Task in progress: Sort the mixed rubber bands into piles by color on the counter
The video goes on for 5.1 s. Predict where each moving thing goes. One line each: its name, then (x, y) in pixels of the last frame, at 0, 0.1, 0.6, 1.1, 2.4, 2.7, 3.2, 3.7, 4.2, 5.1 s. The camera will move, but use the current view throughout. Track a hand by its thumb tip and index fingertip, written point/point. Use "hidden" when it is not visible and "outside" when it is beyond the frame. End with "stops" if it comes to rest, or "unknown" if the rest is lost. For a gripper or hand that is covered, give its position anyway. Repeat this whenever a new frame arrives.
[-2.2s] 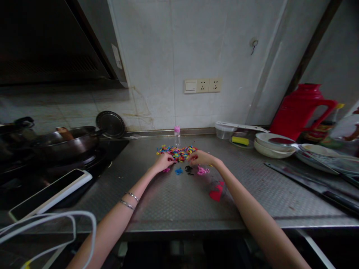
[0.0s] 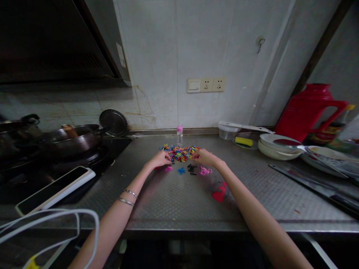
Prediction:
black rubber band: hidden hidden (175, 161) (190, 167) hidden hidden hidden hidden hidden hidden
black rubber band: hidden hidden hidden hidden hidden hidden hidden (175, 157) (191, 168) hidden
left hand: (172, 163)/(172, 162) (172, 164)/(172, 163) (175, 161)/(175, 162) (190, 169)/(189, 168) (171, 155)/(171, 157) (173, 158)/(172, 158) (171, 158)/(172, 158) (175, 156)/(176, 158) (190, 169)/(192, 168) (184, 163)/(186, 162)
right hand: (195, 161)/(192, 163) (196, 158)/(192, 159) (200, 154)/(198, 154) (198, 157)/(194, 156) (195, 157)/(190, 150) (195, 161)/(188, 161) (194, 158)/(191, 157) (197, 157)/(193, 157) (202, 159)/(197, 156) (203, 157)/(197, 154)

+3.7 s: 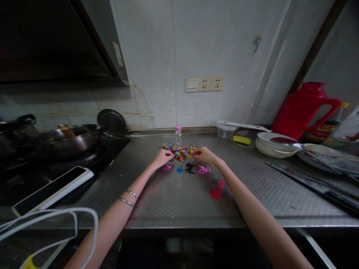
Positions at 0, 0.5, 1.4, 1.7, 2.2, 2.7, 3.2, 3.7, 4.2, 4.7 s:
black rubber band: (173, 156) (189, 166) hidden hidden hidden hidden hidden hidden hidden hidden
left hand: (174, 156)/(175, 157) (188, 168)/(191, 167) (182, 162)/(185, 161) (181, 162)/(185, 161) (187, 162)/(188, 161) (194, 157)/(195, 159) (193, 158)/(195, 159) (194, 158)/(196, 158) (195, 159)/(196, 159) (193, 156)/(195, 158)
right hand: (195, 156)/(191, 156) (200, 158)/(196, 154) (201, 156)/(196, 153) (201, 156)/(198, 153) (207, 164)/(201, 164) (207, 154)/(202, 154) stops

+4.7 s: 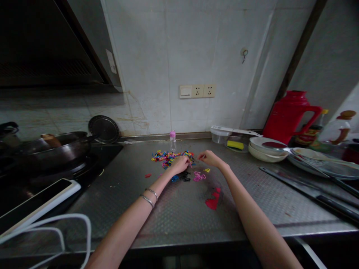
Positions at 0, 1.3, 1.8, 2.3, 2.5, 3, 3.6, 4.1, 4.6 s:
left hand: (188, 163)/(190, 164) (181, 159)/(181, 161) (165, 157)/(166, 160) (164, 158)/(164, 161) (164, 159)/(165, 162) (165, 162)/(166, 162) (166, 166)/(166, 166) (164, 165)/(164, 167) (167, 163)/(167, 164)
right hand: (203, 159)/(198, 160) (194, 164)/(192, 165) (192, 166)/(189, 165) (193, 163)/(189, 163) (198, 166)/(194, 166) (201, 166)/(197, 167) (198, 160)/(195, 161) (192, 162)/(190, 164) (194, 162)/(191, 162)

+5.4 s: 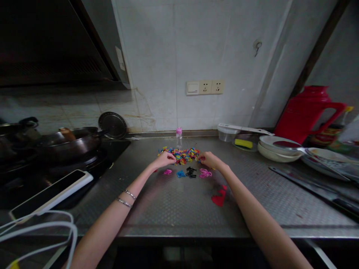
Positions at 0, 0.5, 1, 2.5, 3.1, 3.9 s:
blue rubber band: hidden hidden hidden (166, 155) (179, 172) hidden
left hand: (176, 161)/(177, 163) (171, 162)/(171, 161) (170, 163)/(172, 162) (165, 155)/(166, 155) (178, 171)/(178, 172) (177, 162)/(176, 166)
right hand: (203, 161)/(197, 160) (189, 163)/(184, 163) (187, 165)/(182, 164) (195, 160)/(191, 161) (202, 159)/(198, 158) (200, 159)/(195, 158)

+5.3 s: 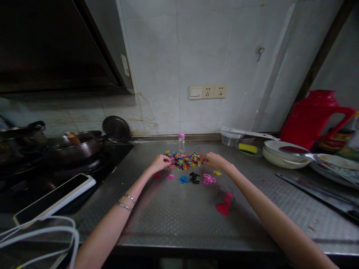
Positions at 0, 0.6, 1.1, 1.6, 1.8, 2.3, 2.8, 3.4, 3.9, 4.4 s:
small bunch of pink rubber bands: (171, 177) (171, 177) (171, 177) (171, 177) (171, 177) (171, 177) (171, 177) (173, 175) (206, 176) hidden
left hand: (171, 163)/(172, 165) (171, 168)/(171, 169) (167, 166)/(168, 167) (167, 173)/(168, 174) (168, 168)/(169, 170) (169, 175)/(171, 172) (169, 178)/(170, 177) (173, 176)/(172, 177) (204, 178)/(205, 178) (201, 174)/(200, 171)
right hand: (206, 162)/(203, 164) (212, 161)/(208, 161) (210, 163)/(206, 163) (198, 166)/(199, 164) (200, 164)/(198, 163) (202, 164)/(198, 163) (203, 163)/(200, 162) (217, 161)/(214, 160) (222, 175)/(214, 170) (221, 175)/(216, 173)

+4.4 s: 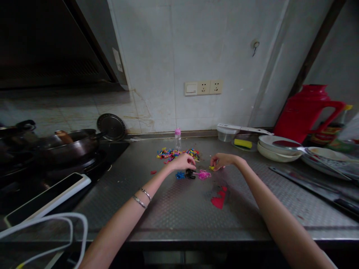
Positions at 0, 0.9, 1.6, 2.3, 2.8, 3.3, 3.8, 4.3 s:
left hand: (197, 170)/(196, 167) (196, 173)/(197, 174) (198, 172)/(200, 173) (197, 162)/(198, 163) (172, 153)/(174, 155) (169, 154)/(171, 157) stops

